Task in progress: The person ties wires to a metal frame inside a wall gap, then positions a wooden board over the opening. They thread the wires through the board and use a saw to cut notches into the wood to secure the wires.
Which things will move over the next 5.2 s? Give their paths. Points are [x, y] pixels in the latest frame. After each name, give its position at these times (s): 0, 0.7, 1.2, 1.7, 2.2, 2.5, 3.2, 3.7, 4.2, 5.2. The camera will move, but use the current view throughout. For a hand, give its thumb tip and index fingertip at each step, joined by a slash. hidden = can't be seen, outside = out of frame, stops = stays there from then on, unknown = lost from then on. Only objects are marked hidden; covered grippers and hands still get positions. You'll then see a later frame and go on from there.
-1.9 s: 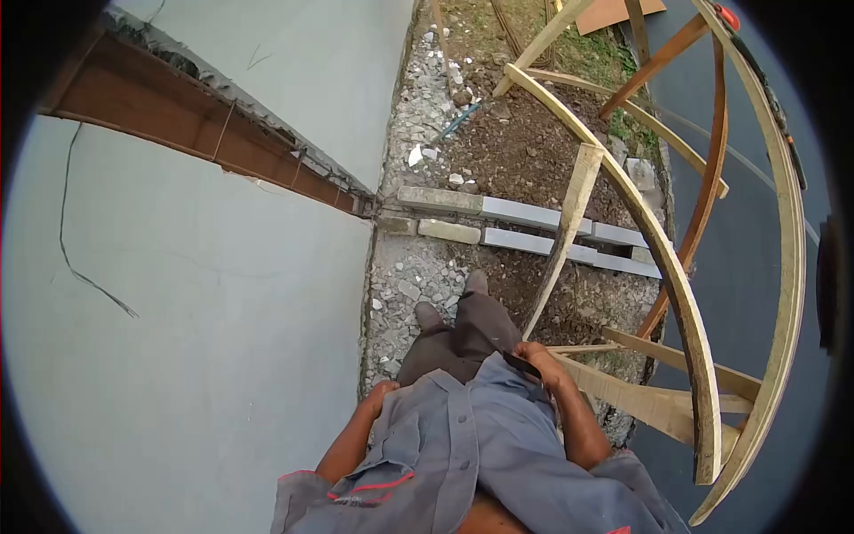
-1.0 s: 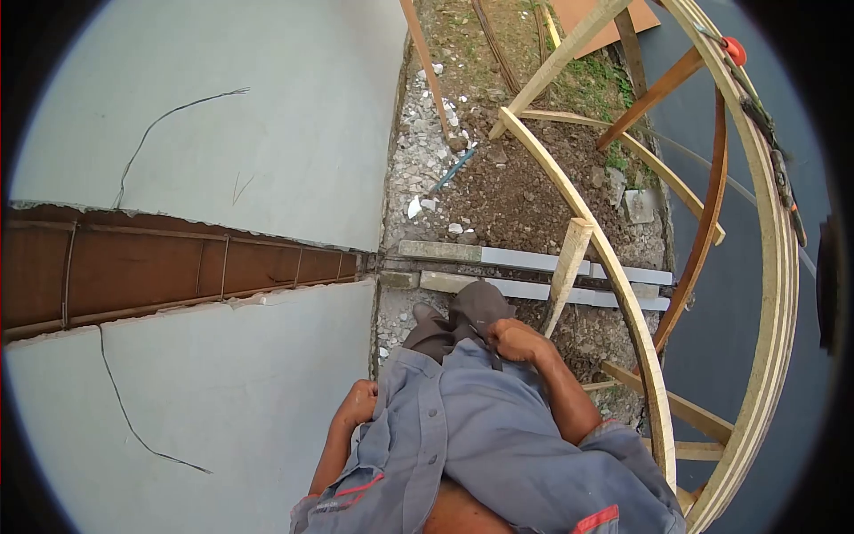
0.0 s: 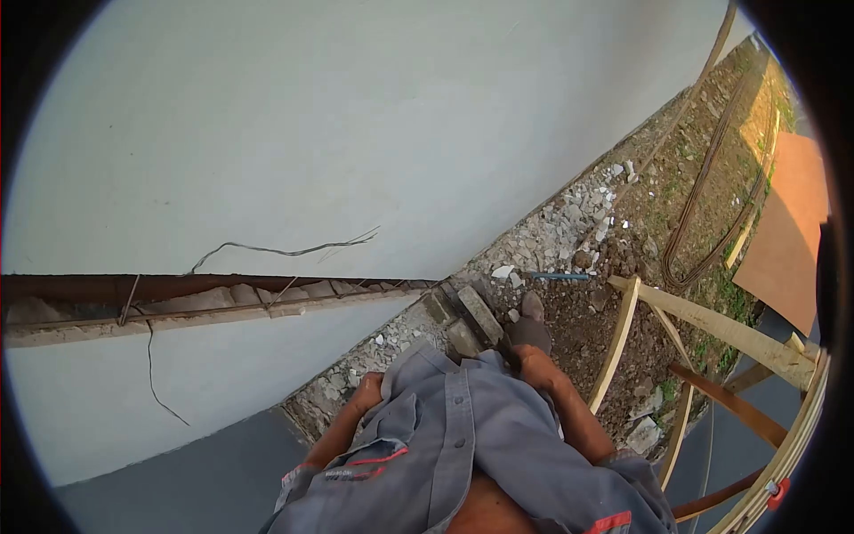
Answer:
left hand: [394, 391]/[392, 384] [351, 368]/[345, 358] [300, 334]/[278, 337] [301, 337]/[282, 340] [300, 338]/[292, 343] [299, 340]/[293, 343] [299, 338]/[294, 341] [299, 342]/[293, 343] [301, 341]/[295, 343] [324, 334]/[320, 332]
right hand: [513, 357]/[514, 355] [452, 336]/[453, 329] [406, 278]/[407, 274] [409, 283]/[408, 280] [387, 291]/[379, 285] [381, 275]/[376, 270] [378, 274]/[377, 269] [379, 272]/[380, 270] [373, 273]/[373, 266] [367, 271]/[366, 265]

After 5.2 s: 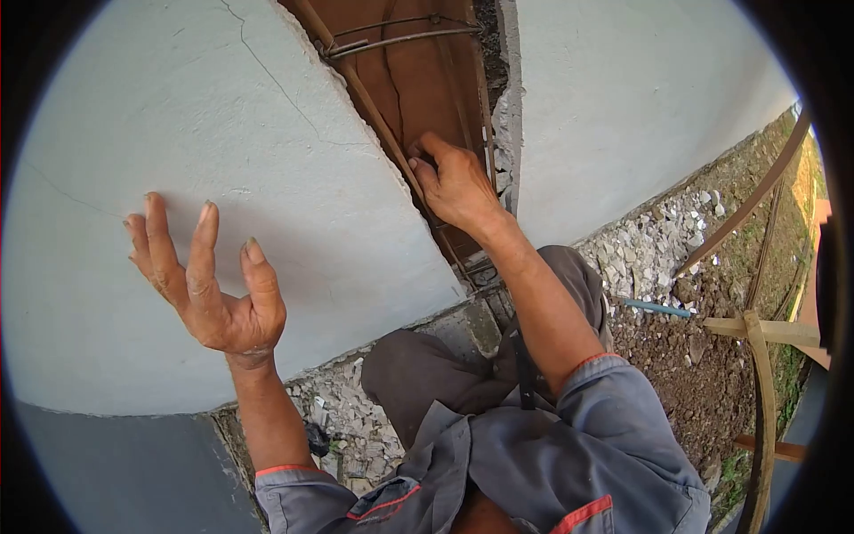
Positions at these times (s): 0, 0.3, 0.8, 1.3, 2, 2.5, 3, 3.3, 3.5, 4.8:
thin dark tie wire: hidden [419, 160] [425, 115] [413, 126] [411, 135] [436, 112] [424, 108] [395, 109] [401, 137] [468, 223]
left hand: [240, 243]/[219, 205] [254, 232]/[238, 199] [251, 241]/[235, 208] [454, 258]/[441, 208] [500, 264]/[438, 187] [494, 258]/[428, 188] [496, 264]/[441, 186] unknown
right hand: [418, 159]/[417, 151] [411, 160]/[412, 158] [428, 155]/[431, 157] [448, 188]/[445, 165] [429, 175]/[430, 155] [420, 150]/[425, 163] [420, 142]/[429, 147] [423, 160]/[424, 147] [423, 169]/[421, 150] [456, 185]/[444, 179]

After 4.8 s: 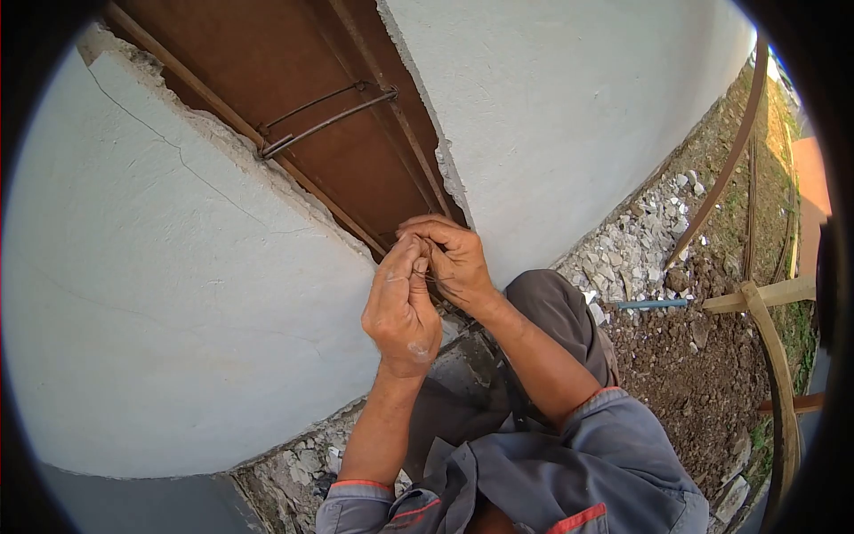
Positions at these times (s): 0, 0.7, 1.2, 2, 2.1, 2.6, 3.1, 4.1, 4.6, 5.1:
thin dark tie wire: [430, 271] [459, 304] [448, 253] [446, 187] [445, 182] [454, 194] [409, 142] [398, 146] stops
left hand: [413, 260]/[416, 245] [472, 315]/[455, 280] [448, 263]/[434, 248] [430, 277]/[415, 254] [440, 287]/[421, 261] [446, 246]/[395, 215] [447, 219]/[407, 182] [426, 228]/[404, 178] [434, 219]/[404, 175] [436, 217]/[406, 171]
right hand: [414, 236]/[403, 232] [430, 275]/[414, 255] [431, 268]/[425, 254] [417, 215]/[419, 216] [416, 212]/[419, 214] [422, 210]/[419, 205] [373, 228]/[412, 158] [449, 289]/[470, 231] [430, 264]/[459, 206] [429, 262]/[451, 199]

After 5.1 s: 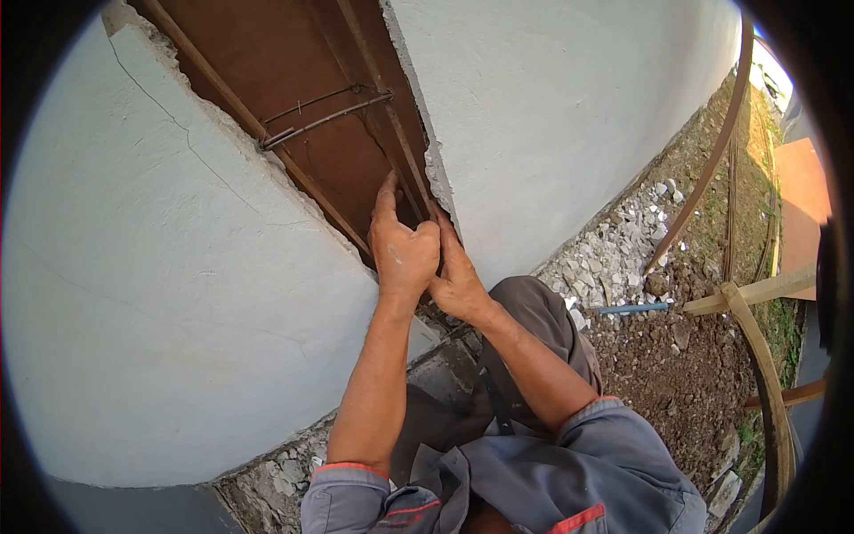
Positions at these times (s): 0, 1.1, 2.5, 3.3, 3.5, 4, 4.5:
thin dark tie wire: [380, 147] [384, 157] [420, 215] [433, 221] [421, 272] [419, 287] [491, 263]
left hand: [421, 221]/[393, 176] [413, 214]/[404, 184] [427, 210]/[426, 212] [405, 198]/[441, 228] [397, 201]/[447, 223] [424, 256]/[434, 249] [398, 282]/[402, 269]
right hand: [413, 265]/[435, 204] [415, 269]/[427, 205] [433, 295]/[452, 231] [437, 266]/[449, 220] [439, 256]/[440, 235] [466, 290]/[463, 272] [499, 260]/[481, 269]

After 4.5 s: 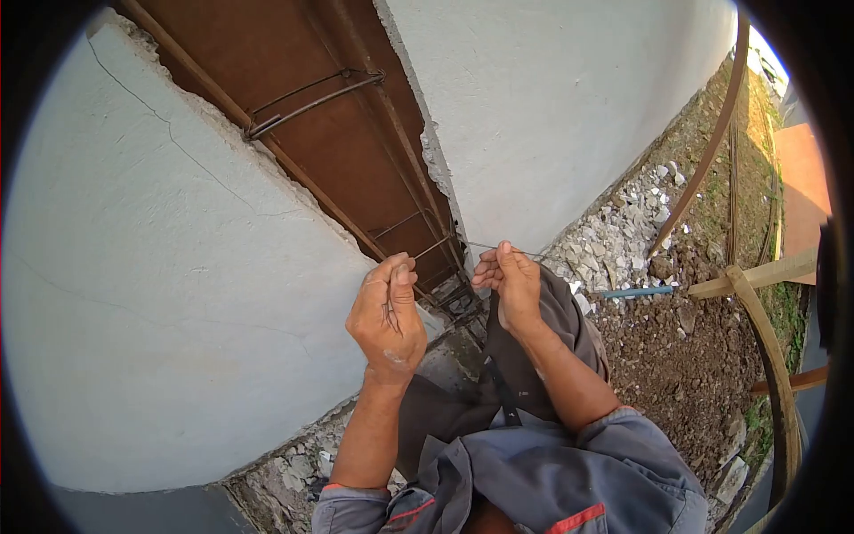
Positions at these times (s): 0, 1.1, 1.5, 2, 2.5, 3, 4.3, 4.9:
thin dark tie wire: [494, 248] [519, 218] stops
thin dark tie wire: hidden [340, 189] [335, 190] [330, 207] [336, 215] [350, 226] [368, 252] [369, 250]
left hand: [398, 270]/[402, 256] [332, 283]/[318, 259] [318, 296]/[310, 276] [323, 297]/[314, 277] [320, 291]/[316, 278] stops
right hand: [502, 245]/[483, 254] [368, 216]/[369, 207] [367, 217]/[369, 215] [358, 217]/[355, 212] [359, 229]/[342, 216] [363, 234]/[349, 217] [374, 258]/[376, 254] [373, 255]/[376, 250]

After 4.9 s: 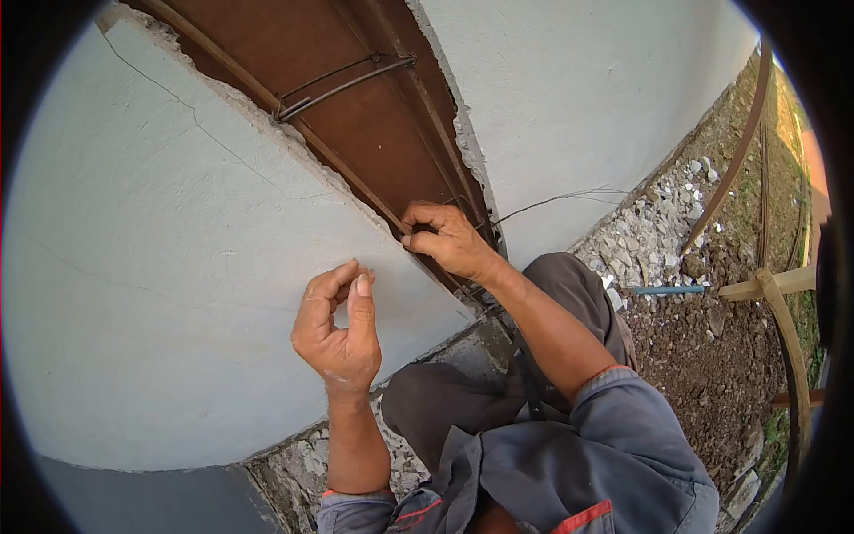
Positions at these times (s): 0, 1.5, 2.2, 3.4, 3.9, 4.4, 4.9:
thin dark tie wire: [402, 236] [402, 232] [411, 236] [419, 250] [439, 279] [394, 312] [378, 302]
left hand: [357, 280]/[352, 264] [362, 283]/[355, 266] [377, 293]/[368, 279] [422, 310]/[412, 293] [446, 291]/[446, 281] [424, 307]/[443, 310] [412, 301]/[435, 304]
right hand: [406, 241]/[409, 236] [402, 236]/[406, 237] [419, 243]/[417, 231] [430, 251]/[435, 248] [452, 298]/[461, 293] [521, 267]/[528, 256] [494, 289]/[489, 289]

